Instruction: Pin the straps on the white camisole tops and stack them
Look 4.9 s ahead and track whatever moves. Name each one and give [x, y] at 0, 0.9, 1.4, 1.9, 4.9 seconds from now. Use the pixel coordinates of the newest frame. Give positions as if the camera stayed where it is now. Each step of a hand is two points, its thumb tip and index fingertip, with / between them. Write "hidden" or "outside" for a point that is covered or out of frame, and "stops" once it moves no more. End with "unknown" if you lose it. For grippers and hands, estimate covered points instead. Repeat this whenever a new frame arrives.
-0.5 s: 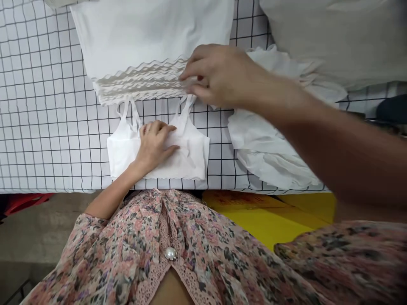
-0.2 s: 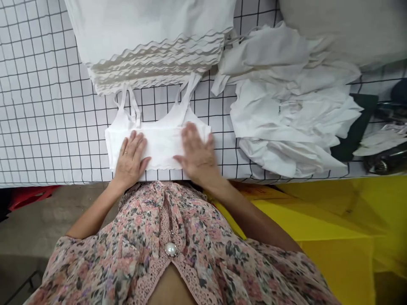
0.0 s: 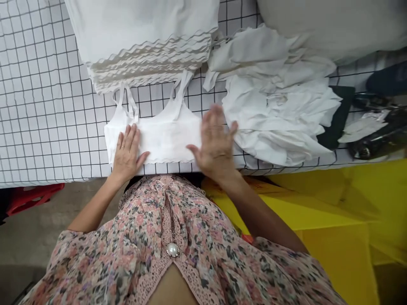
white camisole top: hidden [270, 110] [350, 39] [308, 7] [304, 76]
left hand: [147, 154]/[139, 129] [137, 141]/[130, 118] [336, 54]/[310, 65] [158, 69]/[159, 83] unknown
right hand: [180, 147]/[195, 115] [264, 109]/[263, 117] unknown

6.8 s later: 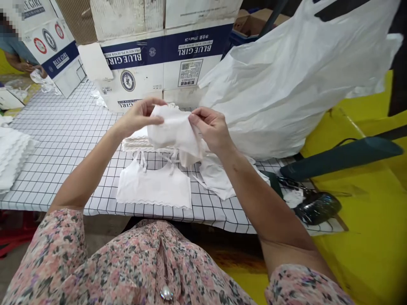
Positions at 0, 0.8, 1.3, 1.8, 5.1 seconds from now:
white camisole top: [176, 132] [169, 135] [173, 119] [178, 106] [165, 124]
left hand: [164, 124]/[164, 110] [156, 118]/[153, 121] [143, 92]/[139, 96] [122, 90]/[118, 94] unknown
right hand: [183, 116]/[188, 122] [178, 135]/[184, 134] [203, 103]/[209, 101] [217, 71]/[222, 73] [195, 122]/[200, 117]

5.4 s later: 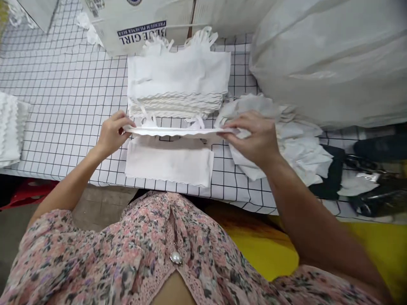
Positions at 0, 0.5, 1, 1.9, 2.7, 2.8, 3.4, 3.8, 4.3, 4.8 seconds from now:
white camisole top: [177, 133] [172, 156] [173, 159] [172, 163] [170, 163] [169, 163] [169, 164] [168, 163] [165, 161] [170, 162]
left hand: [131, 131]/[134, 130] [127, 164]/[134, 163] [133, 171]/[135, 170] [153, 155]/[155, 150] [156, 158]/[158, 151] [155, 157]/[157, 151] [125, 129]/[127, 123] [132, 129]/[131, 130] [148, 133]/[147, 133] [151, 135]/[150, 138]
right hand: [216, 132]/[217, 132] [213, 169]/[209, 169] [208, 185]/[203, 179] [152, 121]/[151, 120] [128, 60]/[140, 58] [134, 61]/[141, 63] [164, 128]/[162, 132] [154, 130]/[150, 132] [140, 134]/[144, 135] [151, 135]/[152, 138]

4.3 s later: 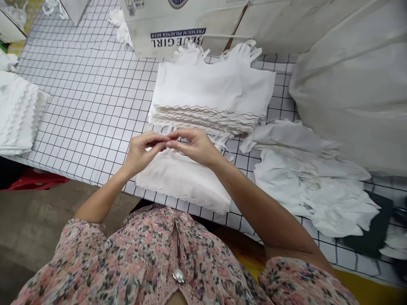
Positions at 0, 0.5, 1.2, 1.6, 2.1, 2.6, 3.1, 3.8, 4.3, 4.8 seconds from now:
left hand: [170, 145]/[168, 144] [173, 148]/[169, 148] [171, 164]/[166, 160] [175, 163]/[168, 165] [174, 163]/[170, 166] [171, 163]/[171, 167] [171, 164]/[171, 169] [170, 163]/[171, 169] [172, 165]/[172, 166] [171, 162]/[169, 164]
right hand: [163, 146]/[164, 145] [172, 147]/[172, 150] [177, 152]/[178, 155] [169, 159]/[171, 161] [168, 162]/[172, 162] [174, 164]/[175, 165] [177, 168]/[176, 171] [179, 169]/[177, 172] [176, 160]/[181, 170] [169, 142]/[180, 140]

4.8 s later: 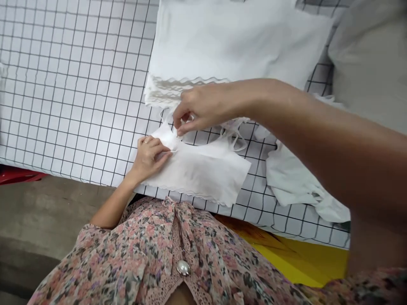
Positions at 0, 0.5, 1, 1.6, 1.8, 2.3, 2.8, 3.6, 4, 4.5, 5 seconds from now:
white camisole top: [194, 170] [189, 168] [189, 167] [187, 163] [183, 162] [186, 164] [190, 169] [192, 168] [198, 174] [193, 171] [193, 168]
left hand: [170, 152]/[168, 153] [161, 148]/[155, 140] [160, 176]/[162, 152] [197, 157]/[206, 151] [210, 155]/[216, 152] [207, 157]/[215, 149] [207, 158]/[214, 151] [250, 143]/[252, 144] [243, 162]/[234, 163] [227, 162]/[218, 157] [216, 155]/[209, 149]
right hand: [169, 128]/[181, 124] [168, 105]/[167, 101] [202, 190]/[221, 168] [245, 123]/[236, 123] [233, 123]/[232, 123] [250, 114]/[257, 109] outside [231, 171]/[234, 173] [248, 168]/[238, 164] [232, 162]/[232, 165] [233, 146]/[236, 152]

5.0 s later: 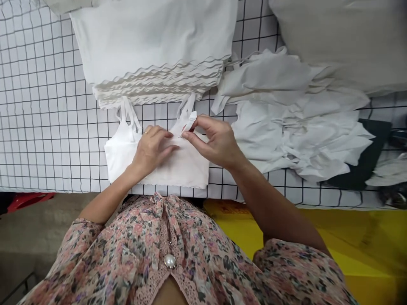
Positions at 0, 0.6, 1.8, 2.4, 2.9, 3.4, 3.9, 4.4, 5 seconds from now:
white camisole top: [158, 163] [158, 154] [150, 155] [150, 158] [157, 168] [157, 180] [160, 171] [154, 194] [154, 194]
left hand: [178, 144]/[172, 141] [177, 149]/[173, 149] [178, 149]/[168, 153] [175, 152]/[167, 152] [147, 167]/[145, 150] [147, 175]/[142, 149] [147, 167]/[134, 142] [118, 147]/[146, 126] [131, 136]/[168, 130]
right hand: [184, 134]/[189, 139] [175, 143]/[182, 146] [171, 144]/[176, 147] [198, 100]/[180, 99] [198, 148]/[202, 136] [206, 167]/[206, 154] [176, 172]/[189, 145] [264, 68]/[266, 60] [166, 172]/[159, 171]

